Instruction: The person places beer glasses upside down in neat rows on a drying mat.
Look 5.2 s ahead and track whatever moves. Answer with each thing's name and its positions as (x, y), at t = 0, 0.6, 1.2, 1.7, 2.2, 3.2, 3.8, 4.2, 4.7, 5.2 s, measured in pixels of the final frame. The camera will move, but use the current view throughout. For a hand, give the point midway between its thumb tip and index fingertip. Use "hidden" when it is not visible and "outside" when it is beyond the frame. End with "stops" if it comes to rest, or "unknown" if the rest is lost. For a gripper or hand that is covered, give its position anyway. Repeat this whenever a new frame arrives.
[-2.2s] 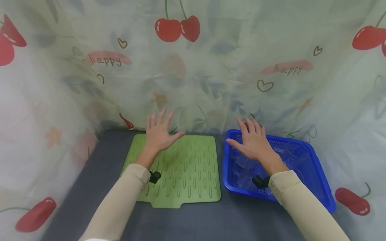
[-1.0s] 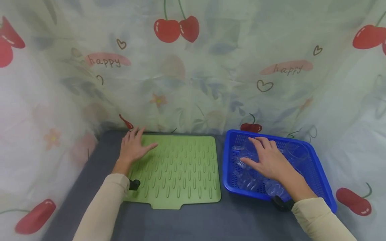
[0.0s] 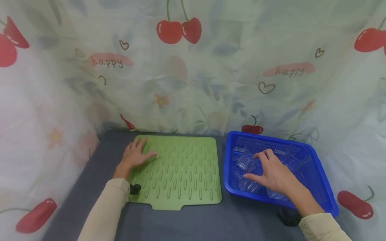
clear beer glass with handle: (252, 178) (252, 177) (252, 176) (254, 172) (258, 163) (243, 144) (224, 139) (213, 140) (203, 140) (193, 140)
right hand: (247, 165) (245, 169) (245, 168) (249, 162) (256, 153) (254, 133) (237, 131) (226, 134) (216, 133) (206, 133)

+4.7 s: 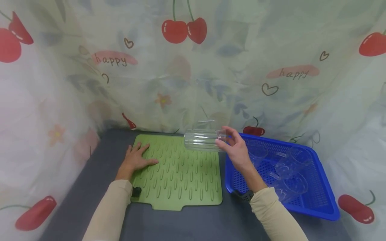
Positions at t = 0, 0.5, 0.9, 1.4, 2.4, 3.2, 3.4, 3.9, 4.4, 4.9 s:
clear beer glass with handle: (206, 141) (196, 141) (189, 141) (181, 142) (168, 144) (166, 143) (165, 143) (163, 143) stops
right hand: (218, 134) (208, 134) (201, 134) (193, 135) (180, 135) (178, 136) stops

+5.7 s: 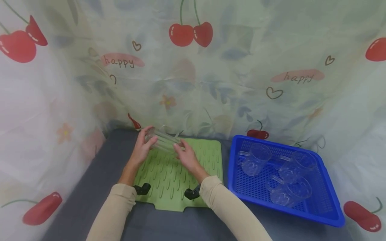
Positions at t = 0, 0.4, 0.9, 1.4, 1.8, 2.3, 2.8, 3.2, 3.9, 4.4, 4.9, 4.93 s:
left hand: (156, 131) (159, 130) (163, 133) (163, 135) (157, 142) (152, 151) (152, 156) (153, 156) unknown
right hand: (179, 140) (172, 144) (170, 145) (170, 145) (171, 146) (170, 149) (168, 146) (165, 144) stops

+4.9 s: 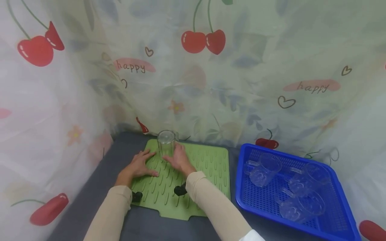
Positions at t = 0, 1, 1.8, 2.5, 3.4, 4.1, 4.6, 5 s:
right hand: (171, 148) (179, 144) (190, 143) (215, 138) (249, 145) (254, 156) (254, 159) (256, 160)

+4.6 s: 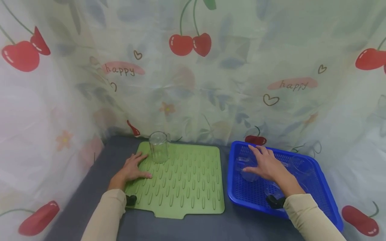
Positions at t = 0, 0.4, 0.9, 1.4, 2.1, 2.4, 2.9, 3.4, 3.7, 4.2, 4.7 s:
clear beer glass with handle: (253, 168) (253, 168) (253, 166) (254, 163) (251, 154) (253, 148) (250, 144) (240, 144) (234, 144) (223, 144) (213, 143)
right hand: (244, 156) (246, 157) (246, 157) (249, 155) (254, 148) (256, 143) (256, 138) (248, 138) (240, 138) (229, 138) (219, 137)

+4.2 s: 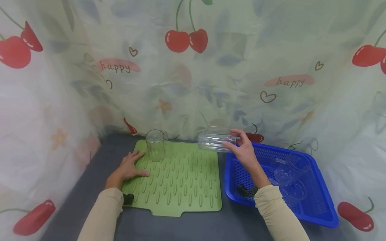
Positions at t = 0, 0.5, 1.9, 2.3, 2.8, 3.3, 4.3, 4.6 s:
clear beer glass with handle: (218, 141) (209, 141) (199, 142) (198, 142) (198, 143) (197, 144) (195, 146) (194, 146)
right hand: (226, 136) (216, 135) (206, 136) (206, 136) (205, 137) stops

